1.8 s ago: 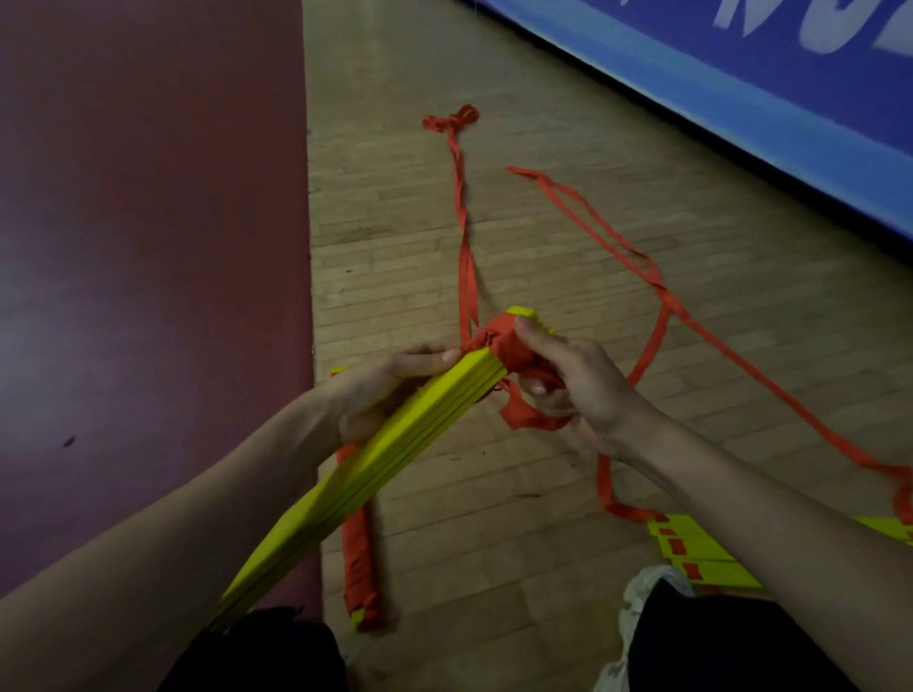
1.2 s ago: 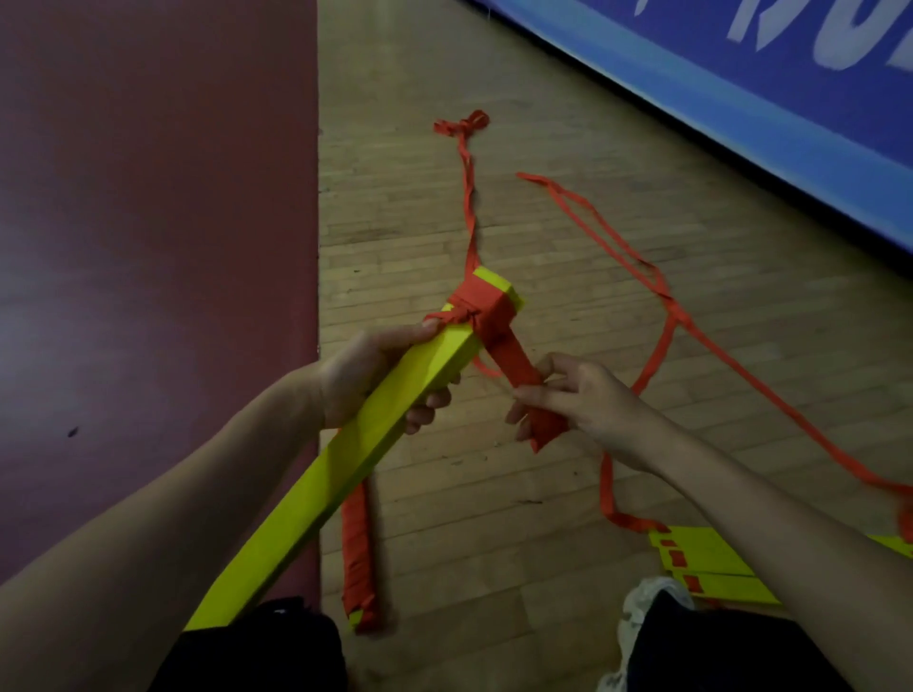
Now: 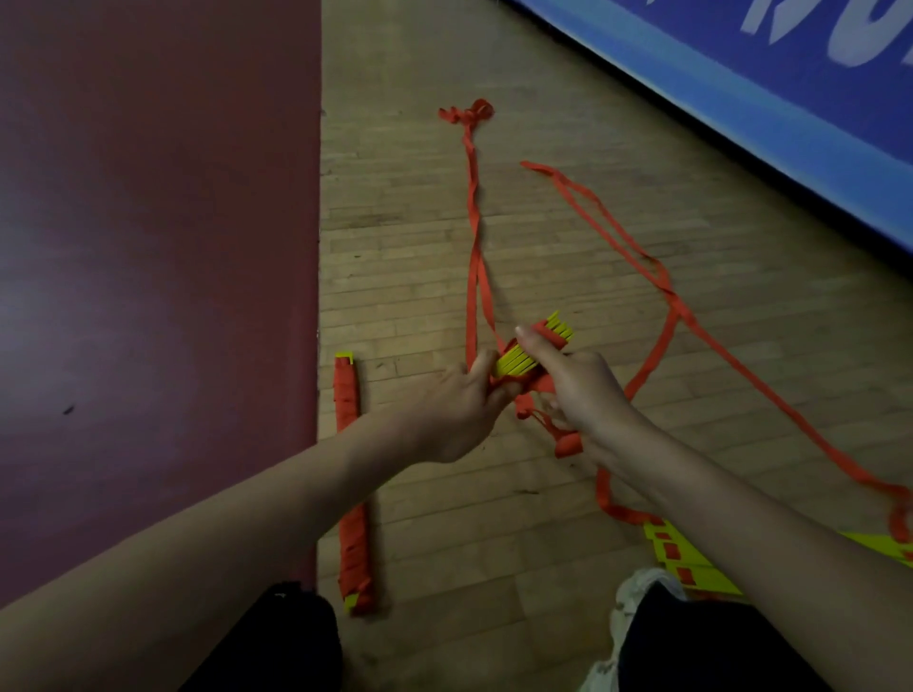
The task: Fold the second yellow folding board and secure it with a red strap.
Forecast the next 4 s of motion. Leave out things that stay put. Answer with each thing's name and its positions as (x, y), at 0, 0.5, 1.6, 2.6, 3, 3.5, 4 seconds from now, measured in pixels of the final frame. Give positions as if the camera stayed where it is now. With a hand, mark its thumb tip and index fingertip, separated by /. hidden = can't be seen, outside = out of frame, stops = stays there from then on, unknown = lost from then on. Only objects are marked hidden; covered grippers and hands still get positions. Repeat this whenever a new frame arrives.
yellow folding board: (511, 365) (394, 444) (381, 433) (377, 445) (490, 364) (385, 437) (387, 440)
red strap: (535, 399) (526, 398) (514, 393) (514, 392) (526, 410) (520, 402) (535, 411)
left hand: (518, 382)/(507, 358) (488, 377)/(478, 415) (475, 369)/(454, 399) (475, 364)/(466, 376) (495, 377)/(467, 362) (473, 358)/(481, 391) (477, 385)/(488, 352)
right hand: (519, 322)/(528, 377) (511, 322)/(503, 373) (507, 386)/(502, 389) (506, 358)/(507, 396) (496, 331)/(507, 380) (506, 329)/(518, 395) (508, 396)/(508, 388)

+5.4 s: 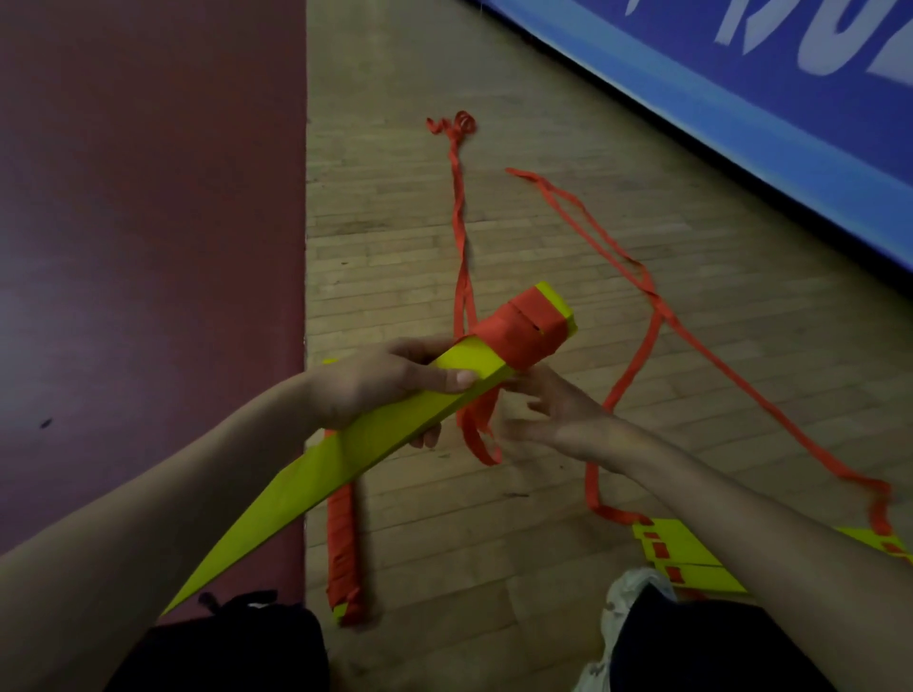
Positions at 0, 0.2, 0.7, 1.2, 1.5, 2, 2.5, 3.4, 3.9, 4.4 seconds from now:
yellow folding board: (385, 428) (385, 429) (387, 434) (378, 432) (369, 436) (361, 446) (473, 380) (380, 444) stops
red strap: (478, 421) (473, 416) (493, 430) (510, 415) (518, 409) (515, 393) (516, 417) (533, 408) (527, 398) (527, 388)
left hand: (476, 382)/(495, 365) (476, 386)/(491, 375) (463, 401)/(482, 402) (458, 396)/(470, 398) (461, 388)/(466, 393) (460, 371)/(456, 348) (485, 387)/(471, 352) (456, 377)/(446, 411) (463, 374)/(447, 408) (465, 368)/(450, 400)
right hand: (493, 429)/(492, 367) (492, 403)/(486, 359) (500, 420)/(482, 388) (515, 397)/(496, 394) (493, 410)/(487, 429) (493, 382)/(489, 410) (482, 327)/(491, 397) (523, 380)/(494, 399) (504, 396)/(506, 405) (498, 396)/(502, 391)

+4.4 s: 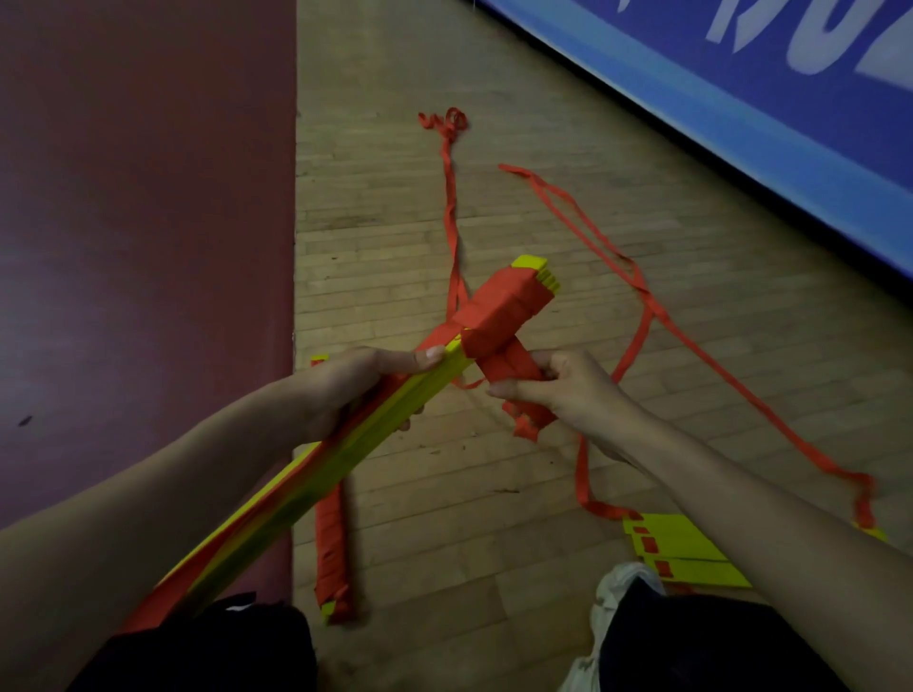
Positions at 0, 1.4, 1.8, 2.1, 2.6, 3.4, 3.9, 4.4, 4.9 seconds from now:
yellow folding board: (364, 432) (365, 433) (451, 371) (375, 430) (376, 422) (381, 420) (398, 443) (365, 429) (425, 448)
red strap: (516, 382) (507, 370) (506, 405) (520, 400) (534, 395) (523, 380) (519, 404) (501, 396) (527, 413)
left hand: (452, 361)/(438, 394) (471, 373)/(423, 375) (478, 388)/(448, 368) (455, 353)/(463, 419) (442, 382)/(435, 405) (461, 363)/(442, 369) (481, 392)/(438, 375) (455, 385)/(465, 365) (511, 440)/(538, 391)
right hand: (486, 390)/(491, 386) (465, 359)/(502, 398) (474, 322)/(485, 372) (505, 300)/(541, 369) (517, 388)/(496, 408) (493, 346)/(509, 379) (479, 323)/(489, 361) (486, 369)/(465, 399) (489, 423)/(496, 432)

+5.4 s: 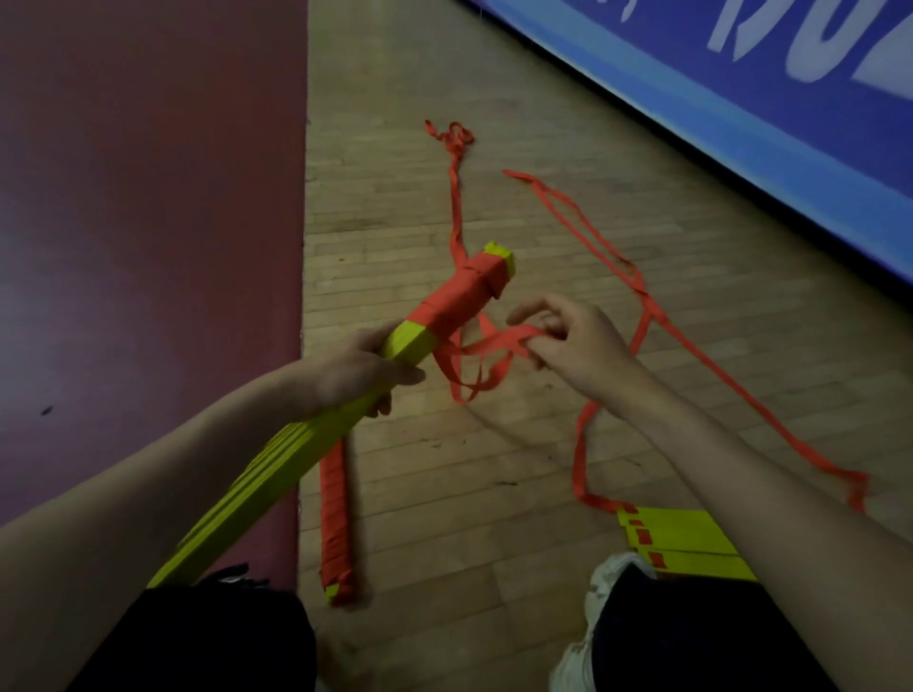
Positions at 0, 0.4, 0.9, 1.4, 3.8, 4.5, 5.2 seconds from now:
yellow folding board: (342, 411) (288, 400) (337, 414) (374, 415) (406, 395) (371, 396) (377, 414)
red strap: (496, 345) (479, 381) (492, 354) (491, 414) (515, 425) (489, 387) (487, 388)
left hand: (421, 376)/(433, 336) (356, 347)/(356, 294) (416, 369)/(426, 318) (435, 412)/(465, 386) (430, 362)/(431, 402) (427, 357)/(412, 395) (442, 362)/(428, 379)
right hand: (524, 340)/(511, 326) (542, 429)/(552, 440) (518, 382)/(534, 346) (474, 400)/(466, 387) (498, 326)/(487, 387) (475, 380)/(470, 382) (465, 373)/(465, 391)

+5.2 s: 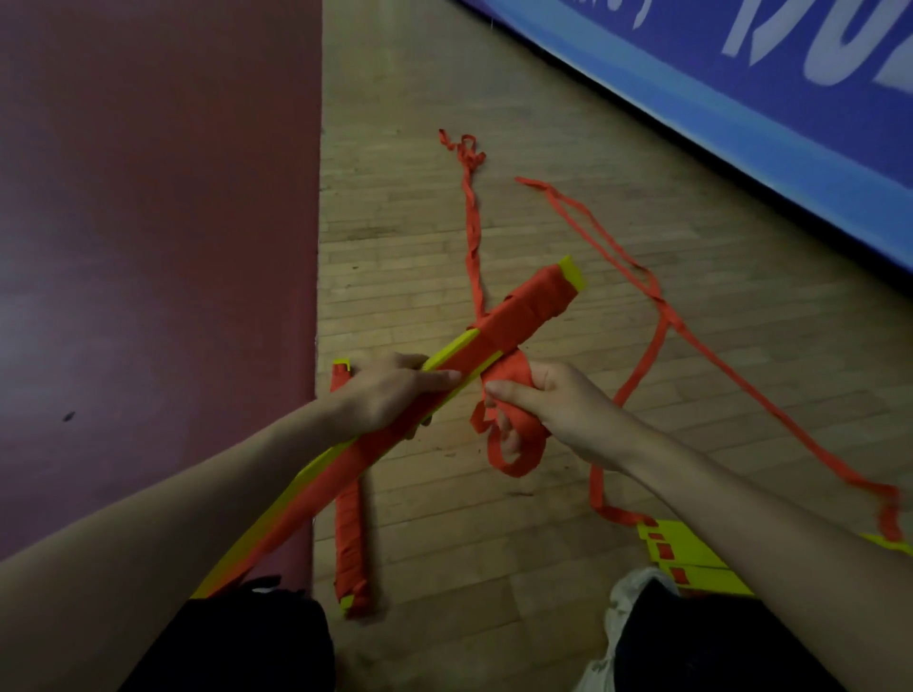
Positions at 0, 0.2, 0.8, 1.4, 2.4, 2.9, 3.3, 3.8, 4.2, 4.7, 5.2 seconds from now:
yellow folding board: (397, 425) (433, 370) (473, 386) (411, 380) (396, 398) (394, 421) (464, 368) (421, 395) (426, 377) (418, 379) (419, 384)
red strap: (509, 399) (500, 413) (509, 441) (508, 413) (512, 393) (506, 407) (515, 408) (518, 405) (511, 401) (525, 377) (530, 383)
left hand: (462, 372)/(447, 390) (460, 374)/(432, 390) (496, 398)/(466, 386) (434, 361)/(451, 387) (447, 385)/(443, 402) (454, 391)/(448, 388) (475, 383)/(447, 359) (441, 319)/(452, 376) (443, 368)/(450, 418) (451, 380)/(442, 409) (457, 366)/(456, 397)
right hand: (486, 384)/(486, 402) (479, 371)/(486, 404) (495, 354)/(507, 394) (498, 319)/(477, 362) (493, 388)/(492, 410) (482, 379)/(486, 403) (489, 323)/(500, 392) (501, 315)/(489, 355) (508, 314)/(492, 351) (507, 387)/(502, 390) (502, 381)/(505, 404)

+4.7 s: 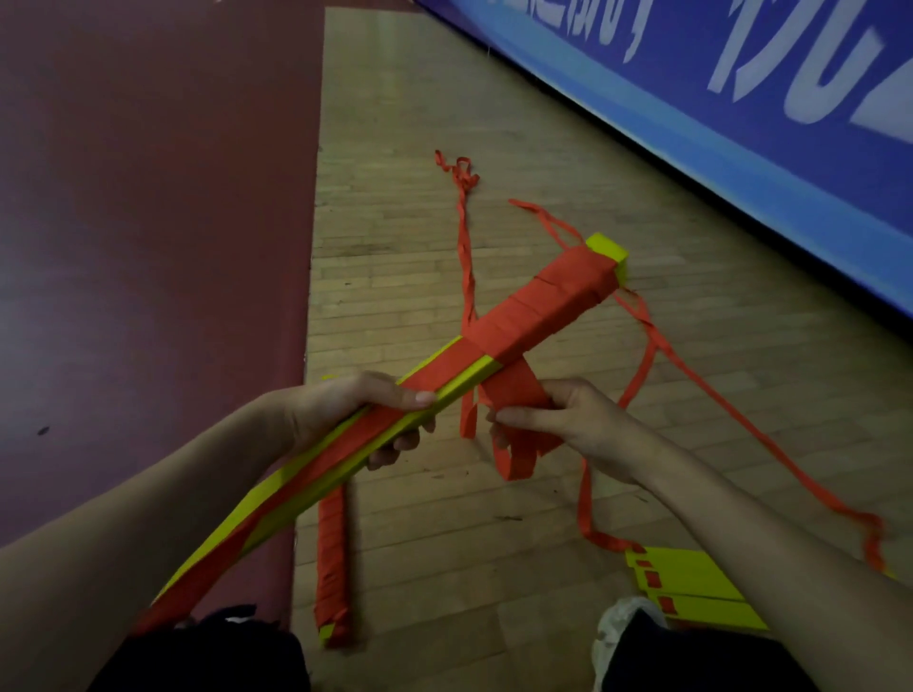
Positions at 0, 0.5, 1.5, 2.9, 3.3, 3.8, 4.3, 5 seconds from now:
yellow folding board: (407, 407) (407, 410) (416, 410) (460, 375) (426, 418) (443, 401) (424, 391) (412, 404)
red strap: (514, 405) (519, 411) (502, 433) (507, 425) (512, 426) (523, 421) (518, 398) (506, 401)
left hand: (440, 409)/(430, 436) (446, 393)/(444, 423) (454, 382)/(458, 431) (468, 388)/(449, 371) (451, 370)/(455, 439) (448, 411)/(437, 440) (443, 391)/(438, 418) (443, 386)/(434, 411)
right hand: (495, 415)/(491, 418) (491, 408)/(494, 431) (484, 356)/(478, 394) (487, 336)/(486, 395) (493, 350)/(479, 399) (507, 378)/(489, 402) (496, 407)/(501, 407) (470, 393)/(493, 408)

